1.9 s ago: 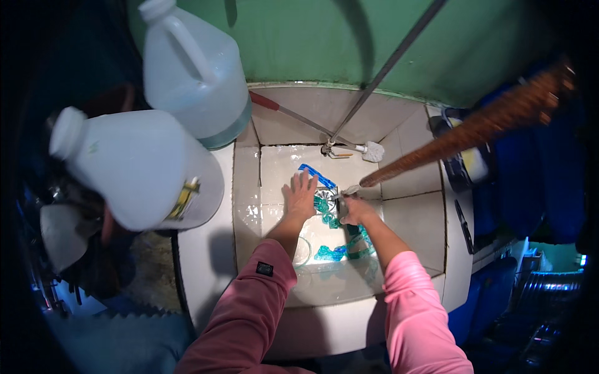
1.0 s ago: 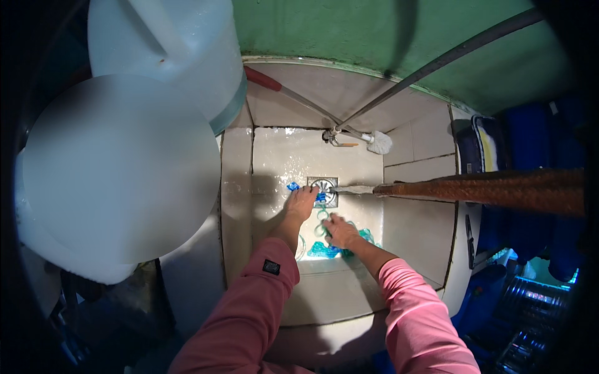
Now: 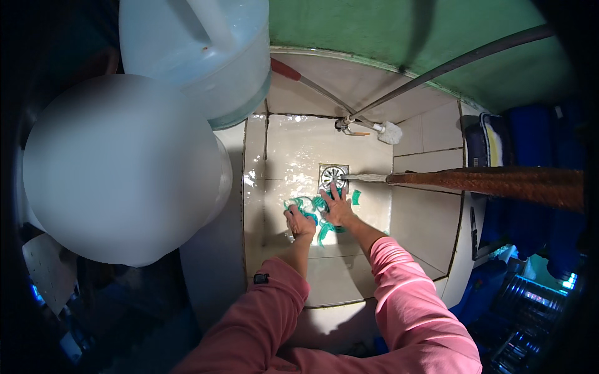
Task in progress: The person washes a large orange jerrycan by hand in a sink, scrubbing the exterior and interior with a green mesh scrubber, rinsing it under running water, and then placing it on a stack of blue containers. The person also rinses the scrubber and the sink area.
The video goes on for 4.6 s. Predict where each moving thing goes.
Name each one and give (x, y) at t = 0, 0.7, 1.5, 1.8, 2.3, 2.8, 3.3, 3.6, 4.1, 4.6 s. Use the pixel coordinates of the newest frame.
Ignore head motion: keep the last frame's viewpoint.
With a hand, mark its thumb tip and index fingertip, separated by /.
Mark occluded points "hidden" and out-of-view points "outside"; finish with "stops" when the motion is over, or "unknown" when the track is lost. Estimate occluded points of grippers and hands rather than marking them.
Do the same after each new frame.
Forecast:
bunch of green and blue plastic scraps: (316, 211) (332, 207) (323, 204) (311, 187) (310, 198) (301, 197) (305, 203) (303, 202) (301, 208) (309, 213)
left hand: (310, 219)/(295, 206) (335, 192)/(330, 183) (319, 209)/(318, 204) (300, 192)/(294, 188) (305, 206)/(301, 203) (298, 191)/(300, 193) (300, 196)/(298, 201) (301, 201)/(297, 202) (299, 206)/(288, 201) (318, 206)/(319, 207)
right hand: (324, 216)/(323, 191) (332, 181)/(324, 182) (323, 207)/(319, 205) (326, 196)/(336, 187) (328, 200)/(325, 194) (300, 212)/(303, 195) (326, 193)/(327, 177) (323, 192)/(322, 188) (325, 220)/(310, 209) (316, 213)/(315, 210)

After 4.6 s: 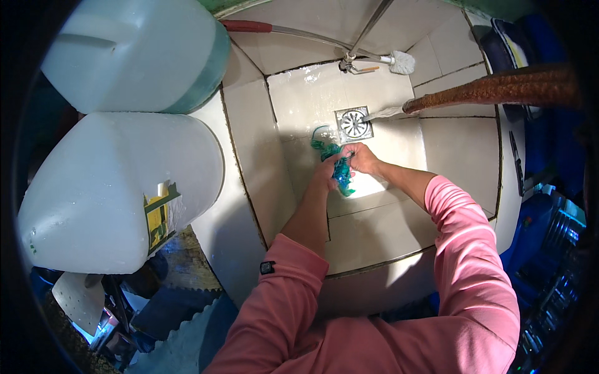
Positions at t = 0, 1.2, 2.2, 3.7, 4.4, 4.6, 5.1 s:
bunch of green and blue plastic scraps: (338, 166) (312, 158) (335, 157) (370, 162) (439, 304) (414, 267) hidden
left hand: (345, 156)/(347, 157) (311, 155)/(305, 157) (342, 152)/(341, 154) (372, 177)/(370, 171) (428, 314)/(439, 303) (406, 278)/(406, 268) (380, 242)/(383, 222)
right hand: (345, 164)/(343, 161) (318, 147)/(315, 129) (414, 185)/(412, 179) (376, 174)/(374, 170) (429, 307)/(443, 286) (406, 274)/(413, 265) (371, 238)/(370, 235)

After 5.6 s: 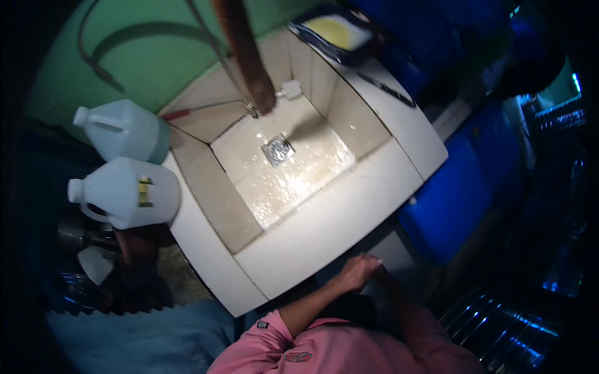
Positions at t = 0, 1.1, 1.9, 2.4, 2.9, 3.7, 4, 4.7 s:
brown cloth faucet sleeve: (246, 51) (228, 67) (275, 20) (240, 33) (279, 58) (316, 51) stops
left hand: (378, 263)/(375, 262) (245, 152)/(247, 146) (278, 177)/(262, 171) (239, 206)/(230, 204) stops
right hand: (362, 250)/(358, 249) (216, 124)/(232, 125) (297, 62)/(298, 62) (207, 115)/(210, 116) (276, 145)/(281, 137) (278, 162)/(279, 154) (292, 172)/(283, 163) (287, 168)/(282, 164)

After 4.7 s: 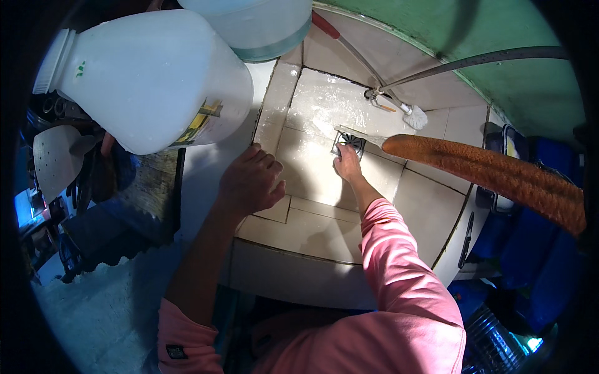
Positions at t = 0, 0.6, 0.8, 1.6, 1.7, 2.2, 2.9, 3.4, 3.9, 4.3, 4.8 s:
small black-handled knife: (466, 239) (466, 239) (466, 239) (367, 177) (360, 159) (353, 147) (355, 147) (354, 151) (350, 147) (347, 150) (356, 150)
right hand: (337, 159)/(336, 149) (334, 159)/(337, 155) (336, 177)/(339, 168) (381, 189)/(378, 182) (363, 166)/(362, 163) (355, 152)/(354, 152) (357, 149)/(362, 149) (353, 152)/(360, 151) (355, 149)/(365, 146) (364, 143)/(352, 138) (354, 149)/(361, 156)

